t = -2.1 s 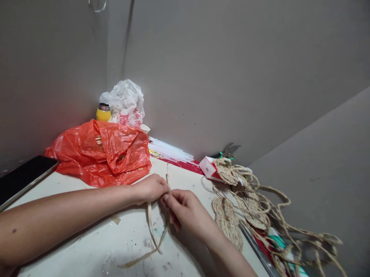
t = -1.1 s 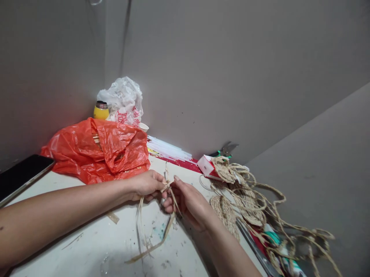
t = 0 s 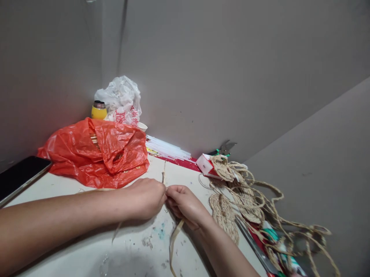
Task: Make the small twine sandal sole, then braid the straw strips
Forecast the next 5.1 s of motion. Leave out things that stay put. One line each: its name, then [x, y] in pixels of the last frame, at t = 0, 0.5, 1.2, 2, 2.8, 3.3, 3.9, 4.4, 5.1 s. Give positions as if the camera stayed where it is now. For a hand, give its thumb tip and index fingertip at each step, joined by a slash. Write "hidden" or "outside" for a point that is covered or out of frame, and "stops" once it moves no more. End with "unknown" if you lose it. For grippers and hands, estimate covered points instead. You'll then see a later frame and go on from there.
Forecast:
long wide straw strip: hidden [95, 194] [95, 194] [95, 194] [95, 194] [95, 194] [95, 194] [129, 201] [123, 202]
left hand: [163, 197]/[159, 201] [174, 251]/[167, 252] [163, 186]/[161, 196] [169, 190]/[161, 196] [173, 194]/[162, 193] [170, 198]/[166, 199] [157, 186]/[154, 192] [105, 223]/[104, 225] [140, 179]/[141, 183]
right hand: [164, 190]/[170, 201] [164, 189]/[168, 198] [162, 193]/[166, 200] [161, 203]/[164, 218] [164, 185]/[173, 197] [163, 187]/[170, 200] [164, 188]/[173, 196] stops

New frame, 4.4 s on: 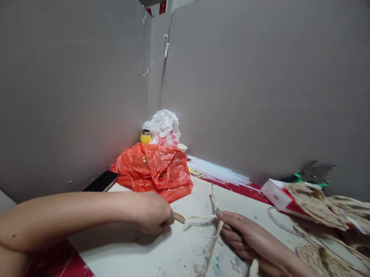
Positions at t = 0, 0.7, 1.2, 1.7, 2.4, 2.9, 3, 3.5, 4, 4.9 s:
straw braid with loose ends: [216, 213] [216, 213] [222, 211] [221, 214] [222, 218] [219, 209] [218, 208] [221, 209] [219, 208] [220, 204]
long wide straw strip: [176, 217] [171, 216] [200, 244] [204, 251] [211, 235] [158, 143] [145, 168] [175, 192] stops
long narrow straw strip: hidden hidden hidden hidden hidden [210, 236] [204, 253] [206, 251] [196, 242] [177, 223]
left hand: [158, 229]/[158, 229] [187, 195]/[188, 199] [219, 211]/[210, 203] [220, 215]/[210, 209] [224, 202]/[216, 203] [176, 123]/[173, 125] [171, 148]/[170, 144] [229, 207]/[220, 213] [220, 199]/[215, 206] [218, 205]/[221, 213]
right hand: [213, 211]/[227, 224] [214, 211]/[228, 224] [221, 206]/[223, 216] [215, 210]/[233, 222] [214, 209]/[228, 223] [214, 210]/[224, 221] [215, 210]/[226, 221] [218, 209]/[226, 219] [220, 206]/[216, 214] [224, 202]/[222, 214]

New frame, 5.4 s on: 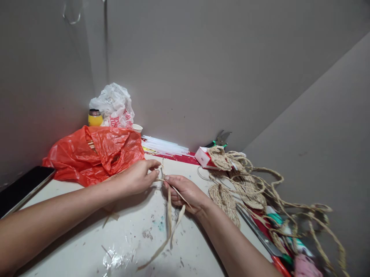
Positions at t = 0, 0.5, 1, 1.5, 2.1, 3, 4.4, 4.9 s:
straw braid with loose ends: [163, 178] [163, 178] [163, 178] [162, 179] [162, 182] [159, 182] [161, 188] [161, 188]
long narrow straw strip: [110, 214] [119, 218] [118, 217] [118, 216] [119, 214] [116, 221] [130, 221] [130, 223]
left hand: [160, 174]/[166, 171] [161, 181]/[162, 187] [160, 179]/[160, 185] [159, 180]/[157, 186] [159, 182]/[157, 188] [157, 180]/[156, 186] [162, 188]/[158, 195] [164, 190]/[158, 195]
right hand: [164, 177]/[168, 187] [166, 177]/[165, 187] [166, 180]/[164, 185] [163, 181]/[168, 187] [160, 185]/[172, 190] [160, 185]/[160, 190] [161, 192]/[162, 196] [157, 194]/[166, 200]

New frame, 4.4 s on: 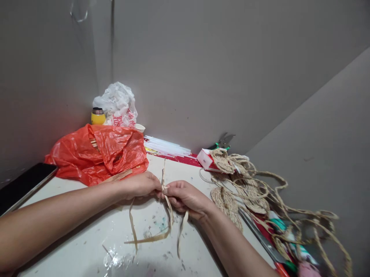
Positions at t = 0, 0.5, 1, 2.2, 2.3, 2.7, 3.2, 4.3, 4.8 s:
long narrow straw strip: [132, 222] [131, 223] [132, 223] [126, 218] [126, 217] hidden hidden hidden hidden
left hand: [164, 188]/[160, 196] [166, 191]/[160, 196] [163, 191]/[159, 195] [166, 192]/[163, 197] [163, 192]/[160, 198] [169, 196]/[171, 201] [168, 198]/[169, 201] [167, 192]/[161, 201] [166, 191]/[159, 199]
right hand: [163, 193]/[164, 197] [159, 195]/[168, 201] [167, 200]/[169, 214] [163, 187]/[170, 199] [163, 189]/[170, 199] [164, 189]/[174, 197] [160, 185]/[171, 196] [158, 199]/[166, 205] [163, 201]/[168, 217]

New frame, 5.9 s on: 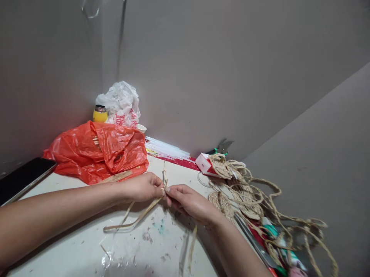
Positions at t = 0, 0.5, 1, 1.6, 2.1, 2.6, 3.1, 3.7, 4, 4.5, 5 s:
straw braid with loose ends: [165, 189] [163, 187] [162, 190] [162, 192] [164, 194] [163, 192] [165, 190] [161, 191] stops
left hand: [168, 195]/[164, 200] [163, 201]/[155, 208] unknown
right hand: [163, 187]/[171, 204] [162, 189]/[172, 203] [162, 192]/[163, 199] [161, 197]/[160, 205] [163, 201]/[168, 210] [161, 209]/[162, 221] [169, 180]/[172, 195] [160, 190]/[167, 204] [159, 196]/[164, 206] [158, 195]/[170, 205] [159, 196]/[161, 203]

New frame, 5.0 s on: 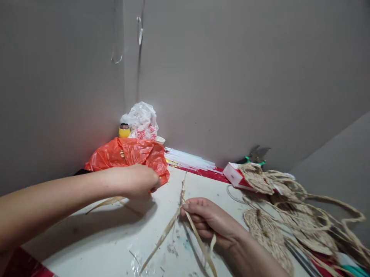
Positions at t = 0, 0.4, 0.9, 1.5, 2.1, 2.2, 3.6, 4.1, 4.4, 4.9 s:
straw braid with loose ends: [182, 203] [184, 200] [185, 201] [184, 203] [184, 205] [183, 206] [180, 205] [185, 211] [185, 205] [186, 207]
short straw strip: [133, 209] [150, 212] [171, 207] [164, 220] [152, 225] [152, 226] hidden hidden hidden hidden
left hand: [150, 200]/[149, 202] [147, 212]/[147, 217] [185, 204]/[178, 203] [185, 207]/[178, 200] [184, 211]/[181, 210] [185, 210]/[181, 212] [186, 213]/[179, 215] [191, 211]/[180, 211] [191, 210]/[181, 210] [190, 207]/[182, 210]
right hand: [182, 206]/[185, 214] [183, 204]/[186, 213] [184, 204]/[186, 211] [183, 204]/[190, 211] [182, 210]/[187, 218] [182, 210]/[187, 219] [179, 223]/[180, 229] [171, 251]/[178, 258] [209, 190]/[207, 199] [182, 204]/[182, 218]

